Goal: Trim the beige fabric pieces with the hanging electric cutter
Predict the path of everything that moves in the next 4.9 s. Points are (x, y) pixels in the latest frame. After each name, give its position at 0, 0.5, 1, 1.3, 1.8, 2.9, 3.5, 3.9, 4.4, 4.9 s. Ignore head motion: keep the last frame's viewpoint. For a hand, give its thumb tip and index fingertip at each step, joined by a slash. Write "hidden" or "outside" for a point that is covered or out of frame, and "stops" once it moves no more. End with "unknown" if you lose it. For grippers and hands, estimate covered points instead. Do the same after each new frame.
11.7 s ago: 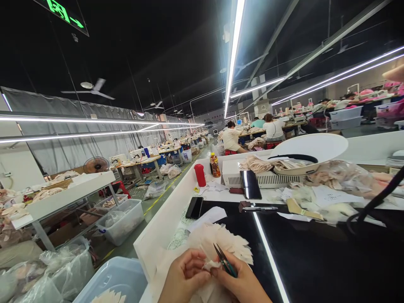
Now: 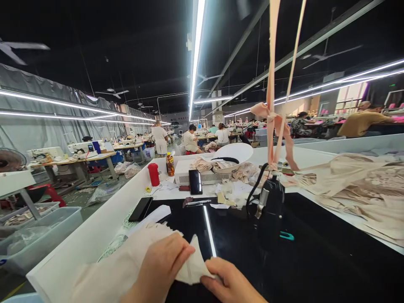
black electric cutter: (271, 206) (271, 206) (271, 206) (271, 206) (267, 223) (256, 241) (258, 242) stops
beige fabric piece: (188, 266) (193, 291) (195, 287) (192, 289) (192, 289) (191, 291) (191, 289) stops
right hand: (202, 282)/(206, 290) (228, 258)/(207, 251) (271, 292)/(249, 279) (270, 228)/(301, 198) (246, 231)/(255, 222) (243, 257)/(243, 244) (244, 259)/(244, 244) (244, 256)/(244, 244) (244, 255)/(244, 244) (246, 251)/(247, 240)

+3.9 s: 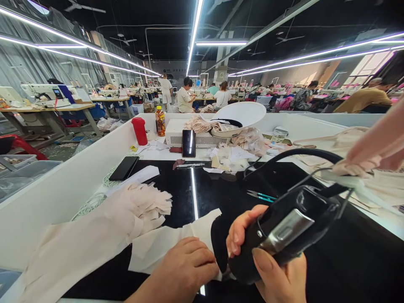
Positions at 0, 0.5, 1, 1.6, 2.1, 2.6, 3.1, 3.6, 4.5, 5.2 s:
black electric cutter: (287, 229) (286, 228) (289, 225) (278, 225) (273, 228) (275, 197) (280, 200) (275, 197) (279, 198) (280, 199)
beige fabric piece: (175, 243) (175, 242) (174, 243) (174, 243) (174, 242) (175, 244) (176, 245) (177, 246) (168, 250) (169, 249)
right hand: (257, 242)/(250, 220) (256, 240)/(251, 220) (258, 235)/(255, 215) (247, 230)/(249, 214) (242, 233)/(244, 217) (238, 206)/(250, 193) (242, 200)/(252, 195) (239, 202)/(249, 197) (241, 203)/(251, 195) (243, 202)/(253, 195)

